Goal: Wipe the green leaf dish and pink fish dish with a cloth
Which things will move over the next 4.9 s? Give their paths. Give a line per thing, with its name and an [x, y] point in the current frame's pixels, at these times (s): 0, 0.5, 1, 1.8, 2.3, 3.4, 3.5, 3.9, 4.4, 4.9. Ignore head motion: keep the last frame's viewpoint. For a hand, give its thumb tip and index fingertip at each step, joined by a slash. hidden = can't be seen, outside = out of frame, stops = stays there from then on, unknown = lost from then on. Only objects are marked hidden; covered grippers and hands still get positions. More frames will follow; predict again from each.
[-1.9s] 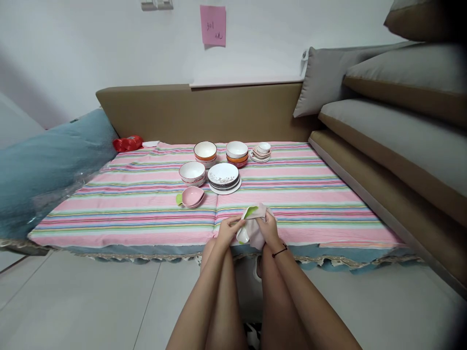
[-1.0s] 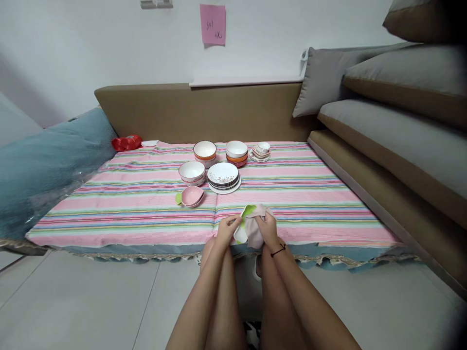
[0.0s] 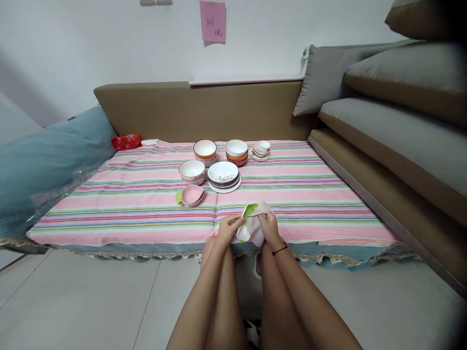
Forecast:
green and white leaf dish: [246, 221] [246, 220] [246, 219] [242, 209] [248, 210] stops
left hand: [245, 219]/[246, 217] [244, 218]/[245, 221] [243, 217]/[243, 224] [235, 212]/[237, 212] [241, 215]/[243, 214] [239, 214]/[242, 209] [238, 214]/[241, 209] [241, 216]/[243, 214] stops
right hand: [257, 212]/[256, 211] [254, 214]/[255, 210] [260, 211]/[259, 216] [246, 219]/[247, 213] [253, 213]/[252, 214] [248, 219]/[251, 214] [248, 219]/[251, 215] [254, 214]/[257, 223] [249, 218]/[251, 216] [253, 213]/[252, 216]

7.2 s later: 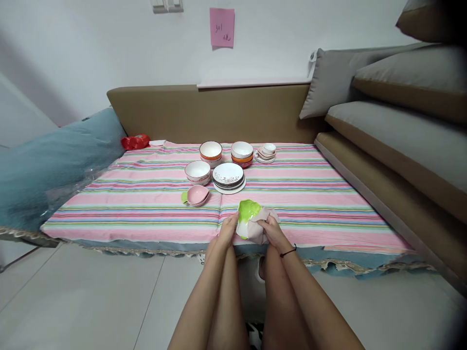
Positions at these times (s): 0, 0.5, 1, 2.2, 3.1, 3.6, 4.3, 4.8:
left hand: [238, 213]/[244, 216] [238, 213]/[244, 216] [248, 219]/[249, 218] [246, 217]/[249, 218] [243, 214]/[243, 219] [243, 216]/[239, 209] [244, 216]/[236, 215] [243, 221]/[237, 215]
right hand: [255, 221]/[253, 212] [256, 222]/[254, 215] [256, 217]/[257, 212] [262, 212]/[260, 212] [260, 217]/[260, 212] [256, 219]/[257, 212] [251, 219]/[251, 213] [251, 218]/[250, 213]

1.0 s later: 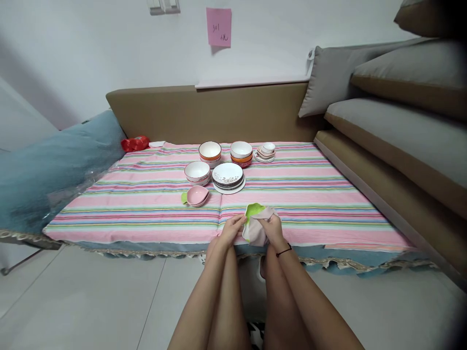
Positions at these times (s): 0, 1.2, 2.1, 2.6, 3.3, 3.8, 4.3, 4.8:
green and white leaf dish: [252, 215] [250, 217] [248, 219] [247, 210] [243, 212] stops
left hand: [248, 218]/[249, 218] [246, 217]/[249, 218] [243, 213]/[243, 219] [243, 215]/[239, 209] [244, 216]/[237, 215] stops

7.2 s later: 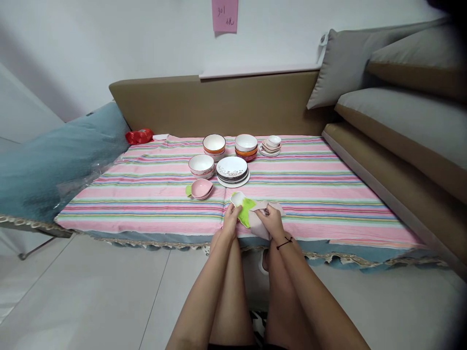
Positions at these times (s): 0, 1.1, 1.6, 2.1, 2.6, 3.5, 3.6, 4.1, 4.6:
green and white leaf dish: [244, 207] [244, 207] [245, 208] [245, 207] [254, 201] [255, 200] [254, 200] [251, 201] [256, 201]
left hand: [243, 207]/[242, 203] [243, 207]/[239, 199] [243, 207]/[243, 204] [240, 205]/[236, 200] [253, 217]/[247, 204] [254, 220]/[251, 199] [254, 220]/[250, 199] [250, 213]/[243, 200] [256, 222]/[253, 207]

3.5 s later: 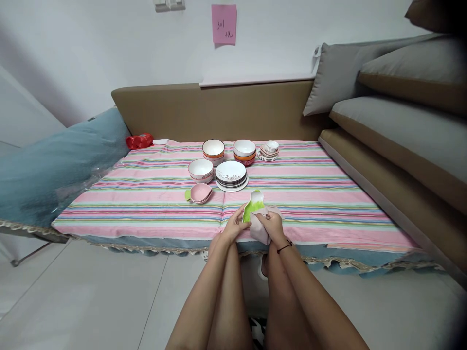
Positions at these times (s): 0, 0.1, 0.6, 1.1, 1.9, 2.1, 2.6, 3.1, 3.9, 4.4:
left hand: [253, 224]/[249, 203] [253, 224]/[249, 203] [249, 217]/[241, 204] [254, 226]/[252, 211] [246, 216]/[241, 207] [245, 215]/[240, 206] [251, 223]/[249, 209] [250, 225]/[251, 211] [247, 219]/[245, 208] [248, 224]/[249, 210]

